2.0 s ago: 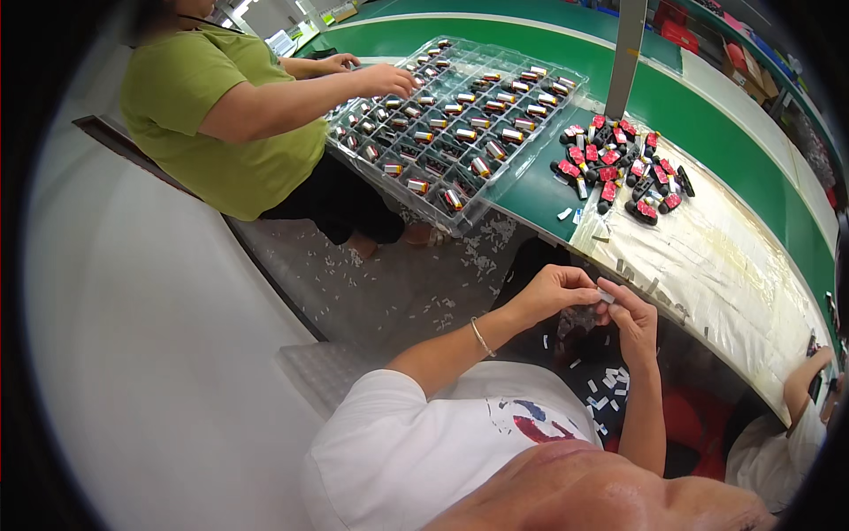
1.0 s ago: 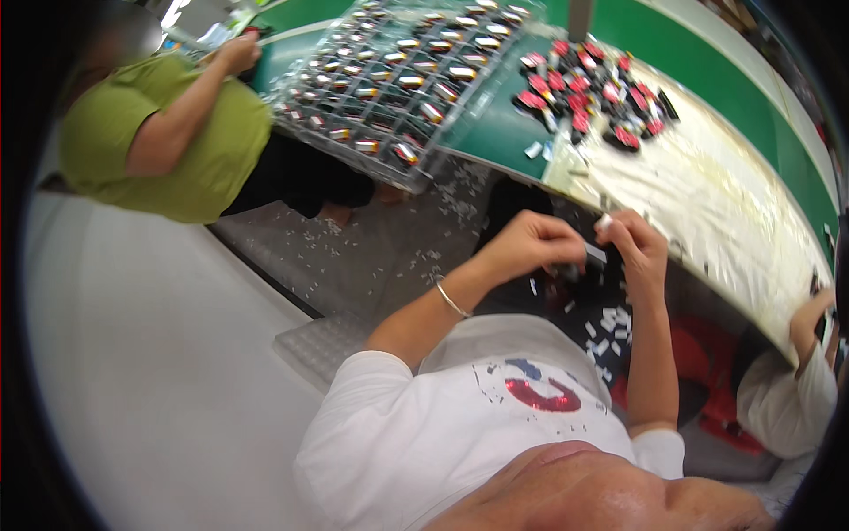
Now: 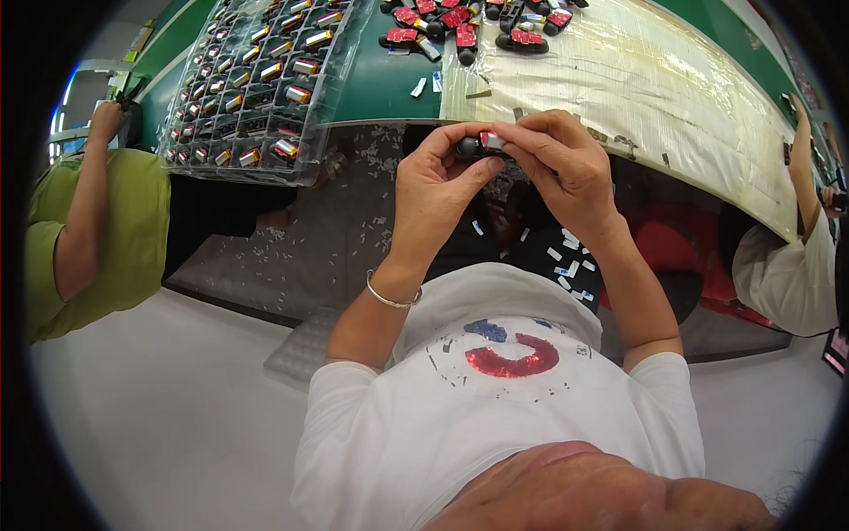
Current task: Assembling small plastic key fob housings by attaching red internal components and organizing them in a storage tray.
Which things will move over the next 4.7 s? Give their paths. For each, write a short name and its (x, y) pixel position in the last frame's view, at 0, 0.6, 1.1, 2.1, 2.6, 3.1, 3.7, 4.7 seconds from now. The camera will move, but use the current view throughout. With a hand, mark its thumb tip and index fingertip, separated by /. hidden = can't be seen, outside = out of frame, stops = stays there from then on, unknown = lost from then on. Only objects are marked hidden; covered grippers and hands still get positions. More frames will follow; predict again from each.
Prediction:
black key fob housing with red board and battery: (483, 143) (479, 148) (484, 144) (522, 145) (504, 134) (490, 131) (274, 61) (231, 50)
left hand: (497, 164)/(488, 128) (487, 164)/(486, 132) (494, 161)/(493, 128) (506, 164)/(509, 136) (507, 154)/(501, 122) (508, 150)/(514, 124) (281, 53)/(286, 47) (221, 55)/(229, 38)
right hand: (511, 152)/(502, 129) (516, 153)/(499, 128) (520, 155)/(503, 130) (524, 159)/(518, 125) (524, 141)/(519, 116) (526, 138)/(521, 128) (539, 59)/(533, 31) (536, 64)/(533, 42)

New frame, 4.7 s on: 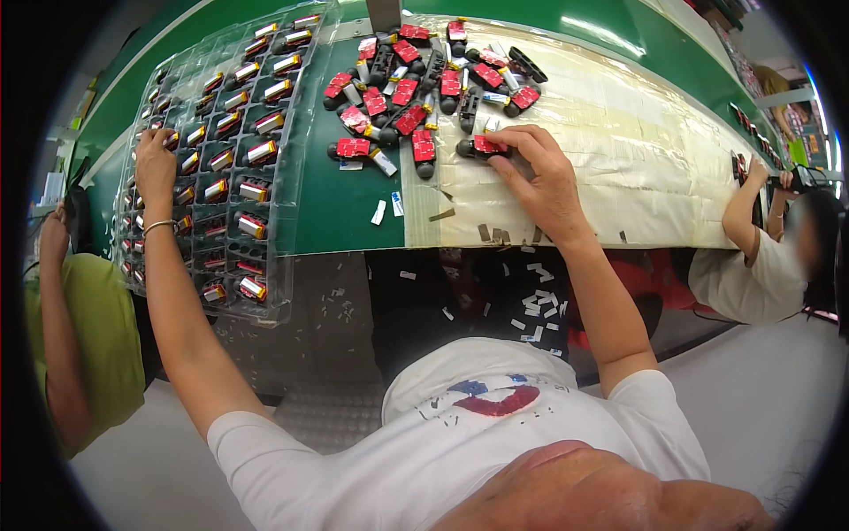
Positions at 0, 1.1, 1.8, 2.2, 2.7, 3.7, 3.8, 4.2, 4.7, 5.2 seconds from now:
black key fob housing with red board and battery: (484, 146) (502, 258) (477, 293) (470, 278) (471, 296) (497, 281) (499, 284) (493, 276) (495, 288) (486, 281)
left hand: (160, 145)/(167, 124) (513, 245)/(509, 227) (481, 272)/(482, 257) (479, 254)/(479, 252) (481, 259)/(486, 257) (490, 282)/(487, 236) (504, 297)/(490, 237) (472, 268)/(475, 233) (483, 285)/(489, 249) (487, 288)/(481, 249)
right hand: (497, 163)/(495, 138) (532, 254)/(529, 237) (516, 277)/(494, 260) (508, 264)/(501, 252) (534, 237)/(518, 237) (531, 272)/(521, 242) (533, 270)/(526, 242) (535, 275)/(529, 249) (521, 289)/(522, 269) (516, 288)/(505, 271)

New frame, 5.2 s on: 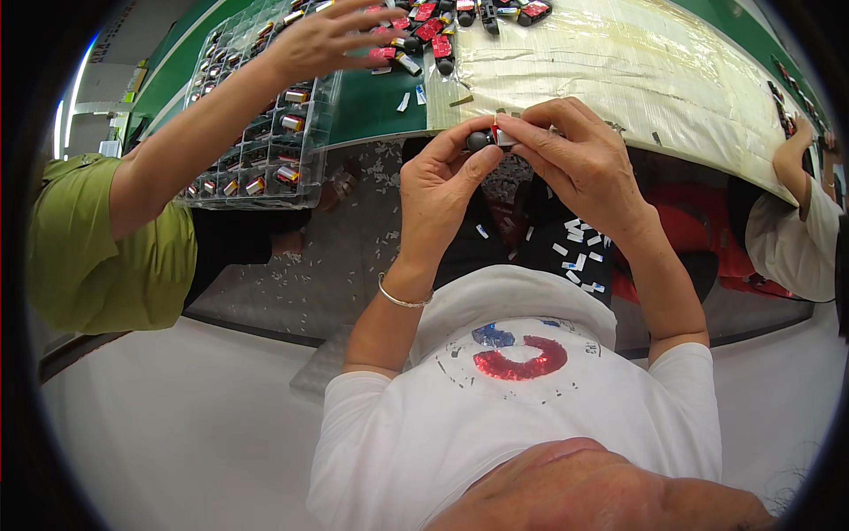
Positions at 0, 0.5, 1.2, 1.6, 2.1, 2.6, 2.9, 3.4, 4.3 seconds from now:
black key fob housing with red board and battery: (491, 139) (492, 148) (505, 144) (455, 137) (241, 87) (264, 23) (273, 20) hidden hidden
black key fob housing with red board and battery: (533, 12) (533, 12) (533, 12) (533, 12) (532, 38) (526, 39) (530, 37) (528, 33) (526, 153)
left hand: (496, 153)/(491, 120) (497, 166)/(492, 131) (505, 169)/(497, 143) (468, 148)/(461, 120) (253, 85)/(247, 74) (262, 27)/(263, 17) (272, 21)/(274, 10) (267, 13)/outside (530, 118)/(538, 135)
right hand: (526, 151)/(505, 122) (527, 162)/(504, 131) (524, 158)/(513, 122) (491, 129)/(477, 108) (535, 44)/(532, 30) (534, 45)/(535, 33) (538, 45)/(538, 33) (524, 50)/(527, 30) (546, 120)/(537, 97)

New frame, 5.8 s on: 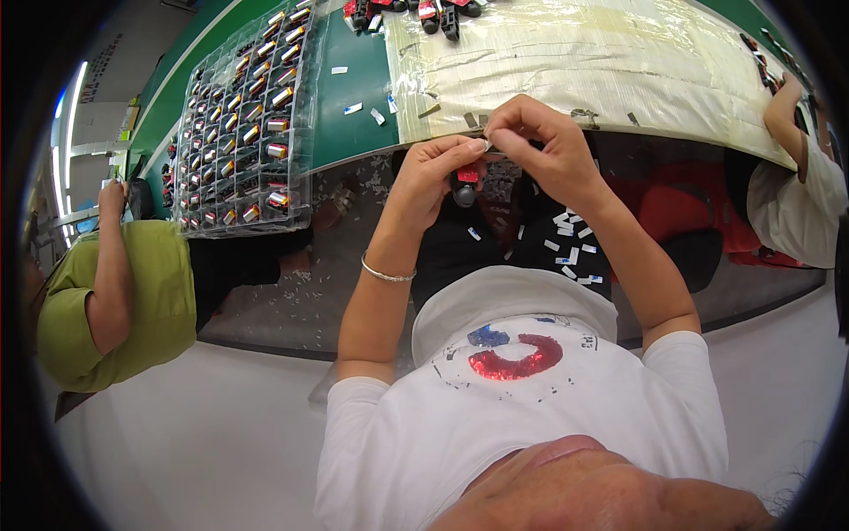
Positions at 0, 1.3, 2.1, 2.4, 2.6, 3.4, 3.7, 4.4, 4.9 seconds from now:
black key fob housing with red board and battery: (466, 181) (472, 135) (463, 122) (465, 126) (467, 133) (473, 128) (486, 123) (498, 139) (485, 147)
left hand: (473, 142)/(486, 152) (477, 152)/(473, 123) (477, 128)/(444, 88) (487, 141)/(443, 92) (486, 149)/(456, 102) (487, 139)/(483, 110) (496, 135)/(494, 109) (494, 157)/(491, 139) (501, 164)/(489, 126)
right hand: (497, 138)/(492, 134) (506, 139)/(500, 120) (500, 136)/(497, 122) (496, 135)/(490, 108) (500, 136)/(491, 110) (508, 140)/(493, 114) (517, 137)/(507, 111) (505, 150)/(494, 113) (512, 135)/(492, 105)

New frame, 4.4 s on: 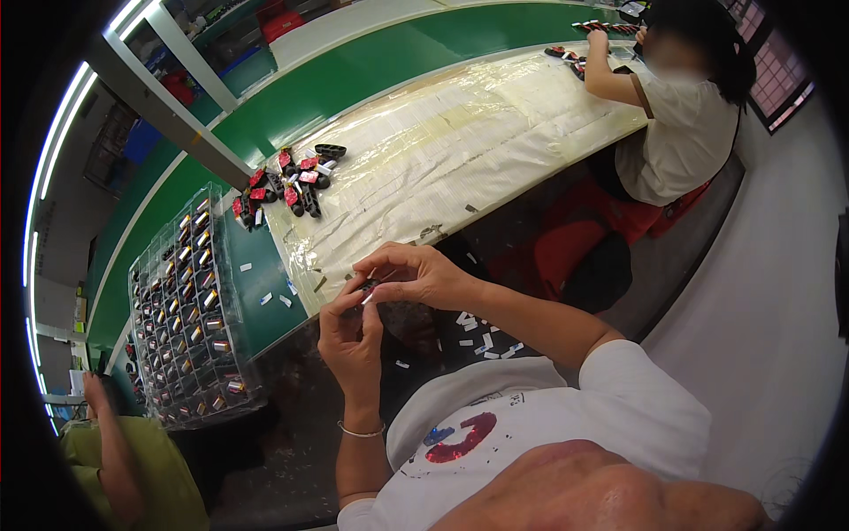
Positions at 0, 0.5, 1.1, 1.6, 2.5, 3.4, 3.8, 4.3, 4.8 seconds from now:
black key fob housing with red board and battery: (367, 289) (362, 300) (185, 303) (156, 268) (164, 260) hidden hidden hidden hidden
black key fob housing with red board and battery: (330, 151) (330, 151) (330, 151) (342, 160) (342, 154) (357, 146) (341, 242) (357, 286) (356, 290)
left hand: (371, 305)/(362, 293) (376, 308)/(356, 283) (193, 304)/(184, 295) (158, 270)/(154, 263) (159, 264)/(157, 256) (323, 238)/(333, 227) (327, 232)/(336, 218) (358, 289)/(368, 284) (347, 276)/(357, 271)
right hand: (374, 296)/(357, 271) (376, 282)/(355, 264) (345, 168)/(332, 147) (340, 175)/(339, 157) (347, 166)/(341, 150) (354, 148)/(356, 141) (359, 245)/(349, 229) (366, 285)/(357, 277) (372, 263)/(351, 261)

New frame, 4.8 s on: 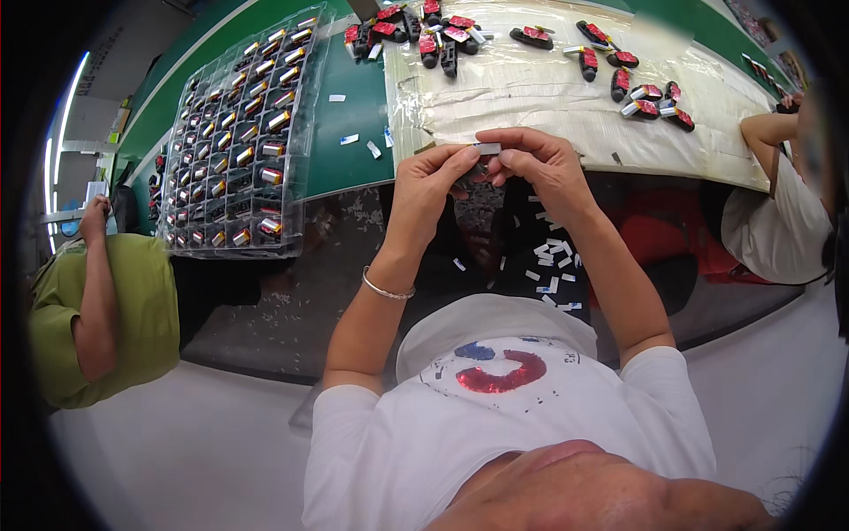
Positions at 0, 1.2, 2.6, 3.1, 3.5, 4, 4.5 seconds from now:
black key fob housing with red board and battery: (475, 173) (473, 198) (465, 168) (482, 167) (487, 168) (313, 121) (211, 93)
left hand: (471, 153)/(481, 153) (467, 164)/(491, 170) (476, 183)/(465, 153) (476, 186)/(466, 163) (487, 190)/(482, 169) (321, 132)/(315, 111) (207, 99)/(208, 91)
right hand: (507, 154)/(482, 139) (500, 170)/(486, 152) (490, 177)/(476, 156) (498, 181)/(489, 144) (504, 174)/(493, 143) (488, 137)/(476, 111) (509, 125)/(500, 114)

